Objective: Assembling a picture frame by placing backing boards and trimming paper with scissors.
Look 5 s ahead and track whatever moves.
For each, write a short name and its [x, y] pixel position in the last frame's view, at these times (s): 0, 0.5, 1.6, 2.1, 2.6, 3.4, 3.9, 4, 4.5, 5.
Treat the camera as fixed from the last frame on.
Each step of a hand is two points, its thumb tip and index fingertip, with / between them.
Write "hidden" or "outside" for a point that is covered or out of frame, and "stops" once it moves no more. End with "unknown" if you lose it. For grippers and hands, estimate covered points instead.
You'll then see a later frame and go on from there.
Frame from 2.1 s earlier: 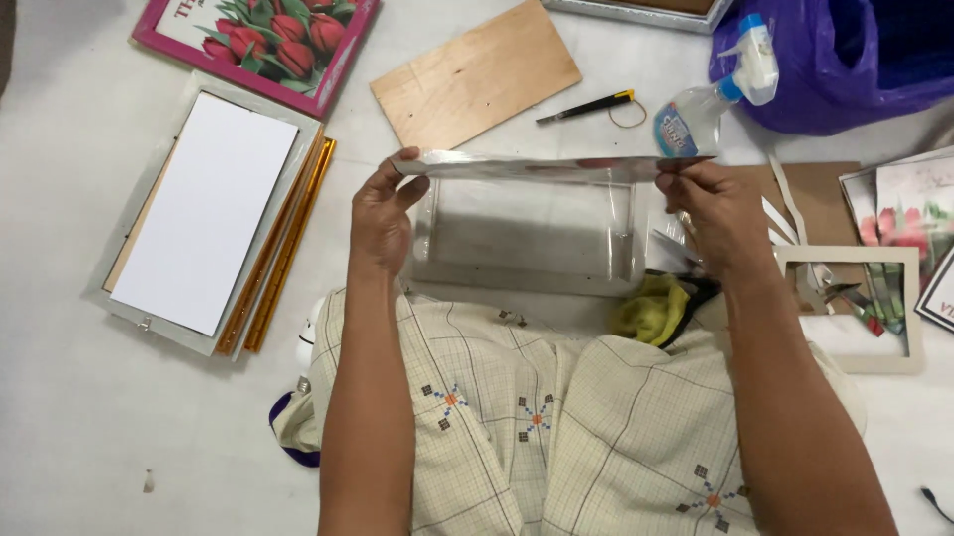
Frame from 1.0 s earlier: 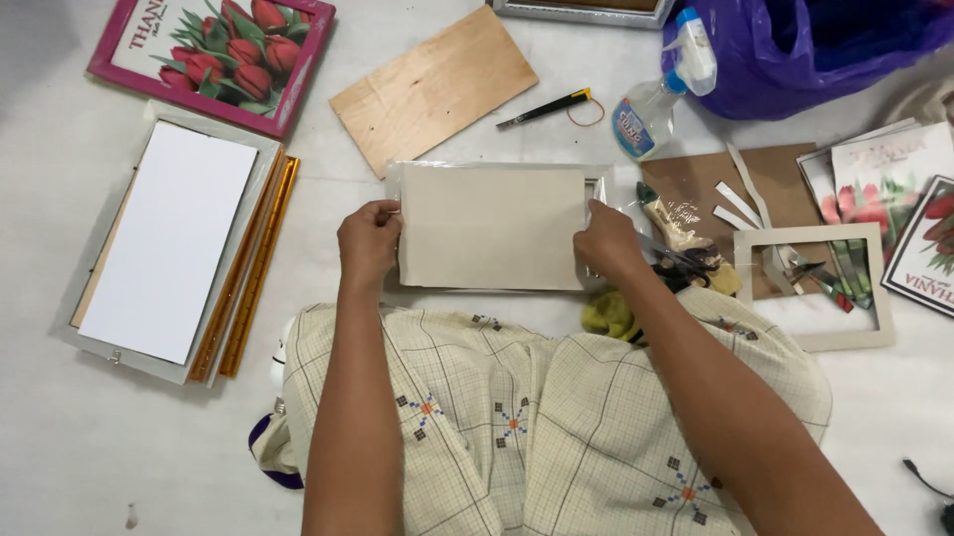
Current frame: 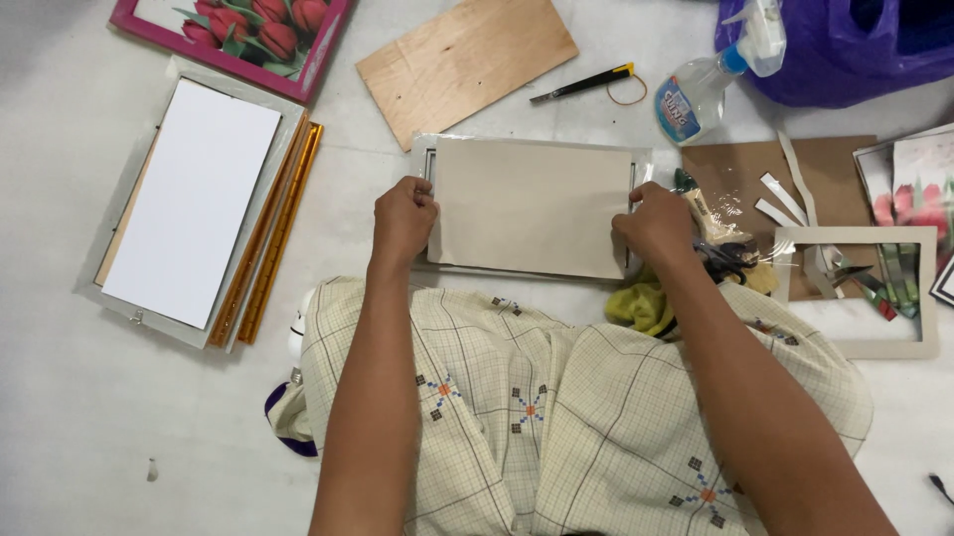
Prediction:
left hand: [431, 206]/[428, 192] [429, 206]/[429, 192] [434, 196]/[426, 184] [447, 222]/[455, 175] [448, 220]/[456, 167] [445, 210]/[449, 162] [438, 207]/[433, 202] [436, 207]/[432, 207] [450, 196]/[441, 205] [433, 202]/[432, 197]
right hand: [621, 224]/[634, 207] [621, 223]/[632, 206] [634, 201]/[635, 191] [610, 219]/[637, 184] [595, 221]/[634, 172] [573, 259]/[577, 187] [572, 258]/[579, 184] [571, 257]/[581, 184] [538, 269]/[542, 192] [563, 247]/[572, 186]

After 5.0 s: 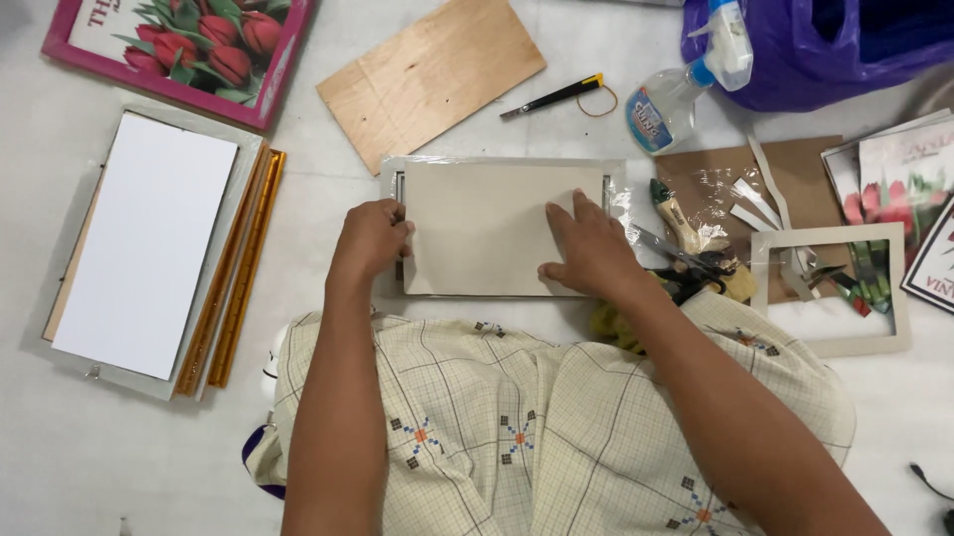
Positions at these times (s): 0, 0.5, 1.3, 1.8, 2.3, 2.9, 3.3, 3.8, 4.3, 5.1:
left hand: [407, 229]/[406, 223] [408, 224]/[406, 220] [406, 226]/[404, 230] [407, 226]/[409, 234] [410, 227]/[408, 228] [401, 222]/[395, 226] [404, 225]/[387, 220] [402, 245]/[404, 209] [405, 239]/[407, 203] [403, 252]/[401, 200]
right hand: [545, 270]/[551, 206] [556, 255]/[574, 196] [559, 251]/[578, 202] [557, 250]/[576, 201] [561, 243]/[581, 194] [573, 218]/[602, 169] [585, 215]/[606, 165] [585, 220]/[592, 182] [575, 257]/[588, 197] [566, 288]/[552, 218]

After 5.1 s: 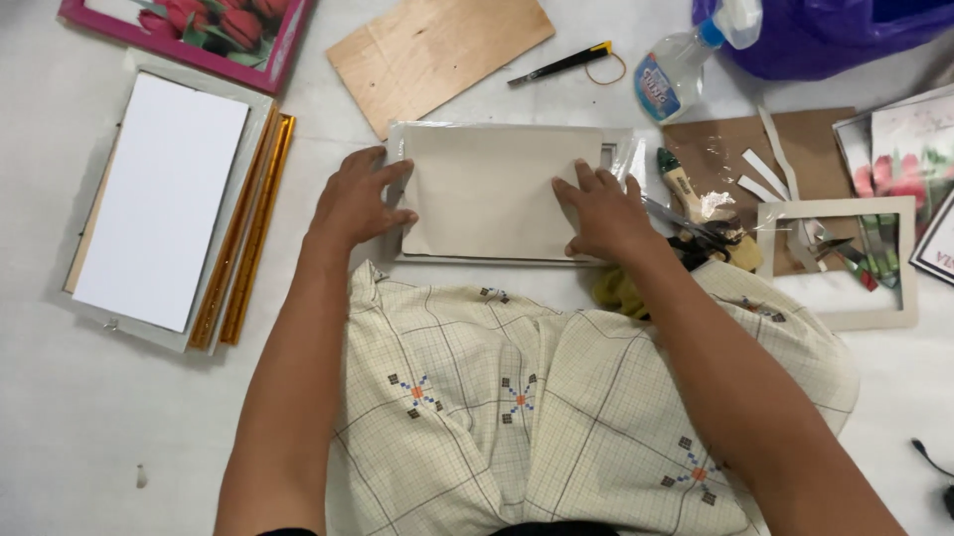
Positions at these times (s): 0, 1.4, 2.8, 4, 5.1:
left hand: [410, 215]/[409, 165] [416, 221]/[415, 161] [420, 223]/[418, 165] stops
right hand: [571, 253]/[558, 184] [498, 242]/[489, 196] [452, 231]/[461, 189] [564, 233]/[540, 186] [454, 230]/[449, 170]

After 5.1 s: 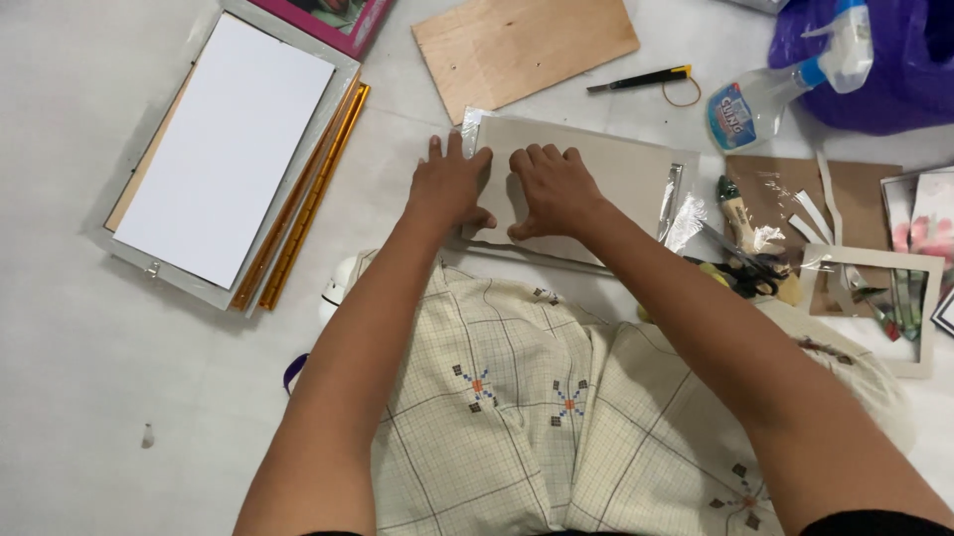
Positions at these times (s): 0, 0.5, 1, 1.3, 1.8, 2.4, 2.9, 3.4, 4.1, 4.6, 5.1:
beige paper sheet: [569, 191] [568, 190] [570, 193] [577, 192] [570, 198] [572, 200] [578, 200] [574, 199] [592, 196] stops
black-handled scissors: [744, 261] [744, 261] [744, 261] [744, 261] [744, 261] [744, 261] [744, 261] [744, 261] [744, 261] [741, 248] [816, 263]
left hand: [490, 223]/[483, 155] [490, 223]/[485, 154] [490, 225]/[486, 160] [492, 216]/[487, 160] [488, 206]/[484, 166] [484, 221]/[509, 158] [489, 226]/[511, 156] [507, 221]/[538, 150] [555, 195]/[541, 133] [575, 201]/[560, 142] [578, 212]/[560, 158]
right hand: [515, 230]/[521, 169] [538, 237]/[535, 173] [539, 206]/[522, 152] [512, 186]/[494, 137] [570, 202]/[555, 152] [654, 219]/[640, 170] [697, 210]/[692, 167] [765, 251]/[773, 234] [772, 269]/[777, 251] [757, 273]/[760, 239] [846, 278]/[833, 280]

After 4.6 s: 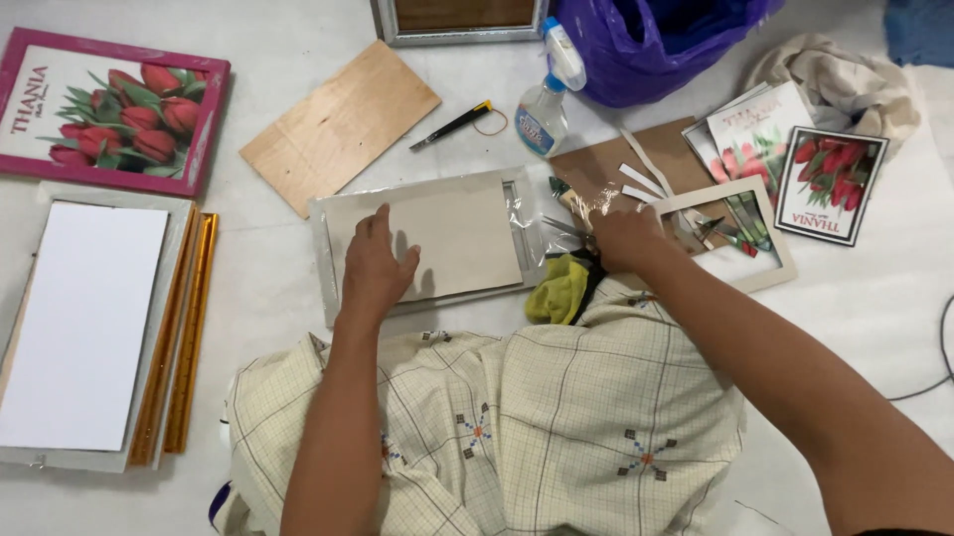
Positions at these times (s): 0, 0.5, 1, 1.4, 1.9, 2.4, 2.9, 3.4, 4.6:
beige paper sheet: [426, 241] [428, 242] [425, 248] [418, 238] [365, 126] [374, 139] [371, 130] [293, 125] [290, 123]
black-handled scissors: [578, 235] [634, 227] [760, 255] [720, 208] [475, 149] [458, 155] [460, 139] [425, 213] [407, 233]
left hand: [413, 250]/[383, 208] [421, 258]/[391, 219] [400, 246]/[370, 191] [363, 210]/[366, 207] [318, 188]/[324, 188] [319, 189]/[324, 188] [424, 219]/[425, 219] [377, 191]/[376, 188] [374, 187]/[374, 193]
right hand: [607, 250]/[601, 220] [670, 228]/[665, 233] [787, 286]/[786, 275] [717, 252]/[726, 207] [458, 182]/[481, 152] [455, 200]/[467, 176] [458, 192]/[465, 159] [430, 247]/[435, 238] [419, 274]/[417, 256]

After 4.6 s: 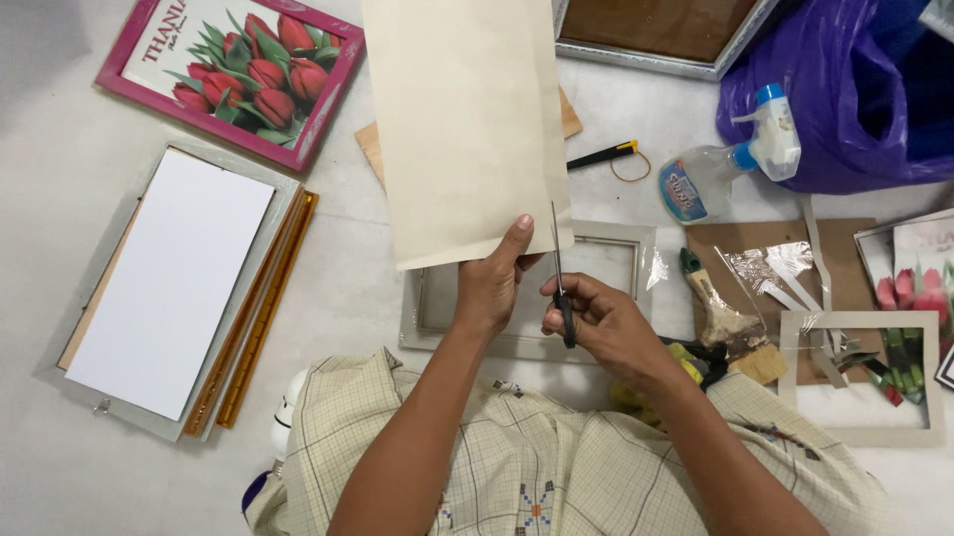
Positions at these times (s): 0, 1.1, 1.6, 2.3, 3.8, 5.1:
beige paper sheet: [467, 116] [468, 119] [469, 118] [462, 119] [451, 176] [467, 187]
black-handled scissors: [560, 280] [563, 278] [565, 278] [563, 274] [582, 282] [577, 274]
left hand: [538, 215]/[529, 216] [536, 217]/[530, 220] [538, 217]/[532, 218] [537, 219]/[528, 210] [414, 195]/[406, 181] [434, 196]/[425, 189]
right hand: [549, 318]/[547, 291] [553, 315]/[548, 290] [555, 315]/[550, 290] [553, 316]/[550, 287] [581, 321]/[573, 302] [571, 310]/[568, 306]

